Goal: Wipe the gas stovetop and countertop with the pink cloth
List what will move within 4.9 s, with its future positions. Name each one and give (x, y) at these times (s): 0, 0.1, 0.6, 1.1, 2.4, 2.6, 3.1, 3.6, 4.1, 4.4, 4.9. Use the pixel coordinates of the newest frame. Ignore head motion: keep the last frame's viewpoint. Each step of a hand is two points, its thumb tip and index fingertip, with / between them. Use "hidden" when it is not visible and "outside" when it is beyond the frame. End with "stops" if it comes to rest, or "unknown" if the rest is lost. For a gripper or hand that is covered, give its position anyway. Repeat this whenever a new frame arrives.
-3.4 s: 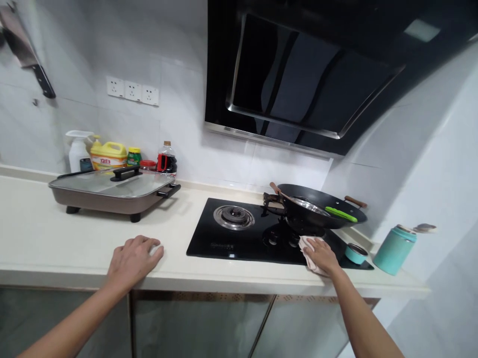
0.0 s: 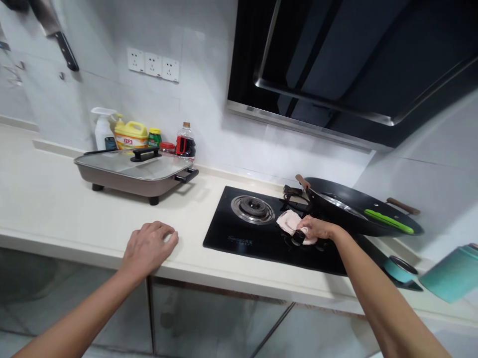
pink cloth: (295, 226) (294, 223) (304, 223) hidden (282, 248) (281, 249) (262, 229) (208, 244) (306, 262) (311, 257) (326, 289)
right hand: (305, 238)/(298, 231) (304, 238)/(297, 229) (303, 229)/(308, 233) unknown

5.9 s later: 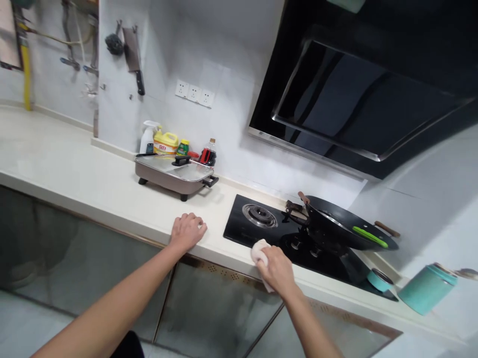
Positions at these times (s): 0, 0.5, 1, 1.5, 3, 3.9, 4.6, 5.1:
pink cloth: (262, 260) (209, 240) (230, 254) (264, 252) (252, 255) (255, 248) (294, 269) (354, 293)
left hand: (203, 224)/(201, 226) (201, 214)/(201, 220) (200, 217)/(200, 221) (199, 220)/(200, 224) (199, 212)/(196, 216) (204, 218)/(200, 220) stops
right hand: (262, 260)/(262, 258) (207, 244)/(209, 237) (232, 253)/(229, 246) (273, 243)/(271, 239) (253, 264)/(256, 253) (251, 245)/(254, 238) (295, 265)/(296, 261) (351, 284)/(353, 284)

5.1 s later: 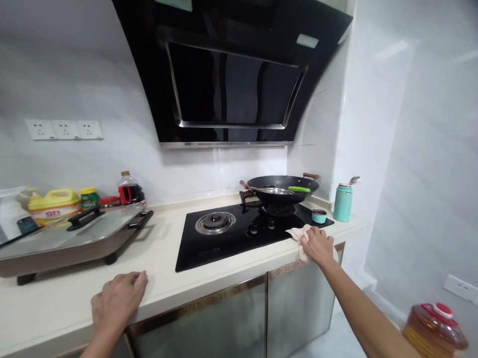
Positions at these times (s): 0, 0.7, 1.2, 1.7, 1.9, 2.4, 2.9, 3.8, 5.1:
pink cloth: (308, 242) (224, 276) (198, 286) (223, 282) (243, 274) (202, 291) (44, 355) (195, 293) (76, 325)
left hand: (144, 273)/(140, 277) (145, 274)/(142, 280) (217, 297)/(220, 271) (253, 298)/(246, 265) (266, 287)/(260, 263) (217, 310)/(220, 282) outside/(80, 333) (214, 313)/(209, 280) (106, 291)/(100, 284)
right hand: (303, 237)/(306, 235) (213, 289)/(218, 269) (222, 289)/(210, 275) (259, 238)/(259, 241) (265, 238)/(265, 243) (265, 240)/(265, 245) (264, 242)/(265, 248) stops

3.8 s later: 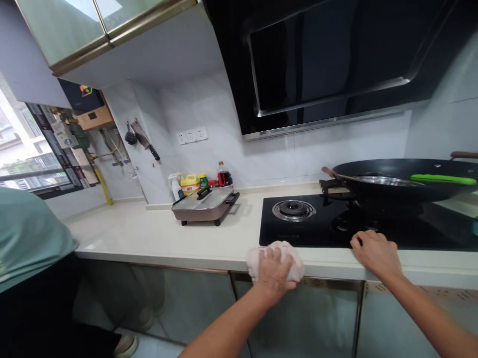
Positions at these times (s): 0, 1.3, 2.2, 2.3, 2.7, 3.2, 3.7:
pink cloth: (275, 263) (206, 252) (230, 226) (237, 223) (246, 228) (241, 251) (237, 242)
left hand: (293, 286)/(288, 256) (218, 238)/(214, 232) (251, 223)/(241, 219) (256, 218)/(248, 216) (261, 224)/(257, 222) (254, 249)/(254, 243) (251, 241)/(247, 231)

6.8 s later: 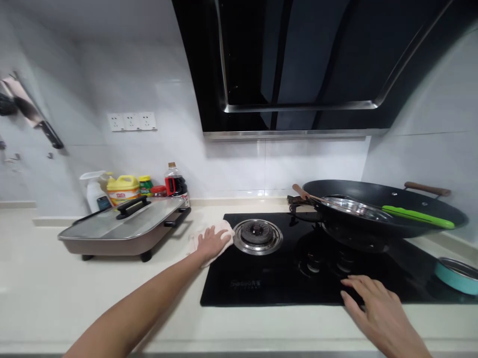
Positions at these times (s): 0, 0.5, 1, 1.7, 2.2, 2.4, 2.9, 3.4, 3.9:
pink cloth: (212, 241) (228, 216) (269, 216) (288, 238) (278, 255) (266, 262) (235, 244) (227, 251) (226, 282)
left hand: (230, 235)/(227, 230) (243, 212)/(241, 211) (286, 217)/(279, 212) (311, 249)/(304, 238) (304, 268)/(299, 256) (292, 277)/(290, 262) (249, 252)/(243, 237) (243, 257)/(238, 245) (248, 291)/(243, 271)

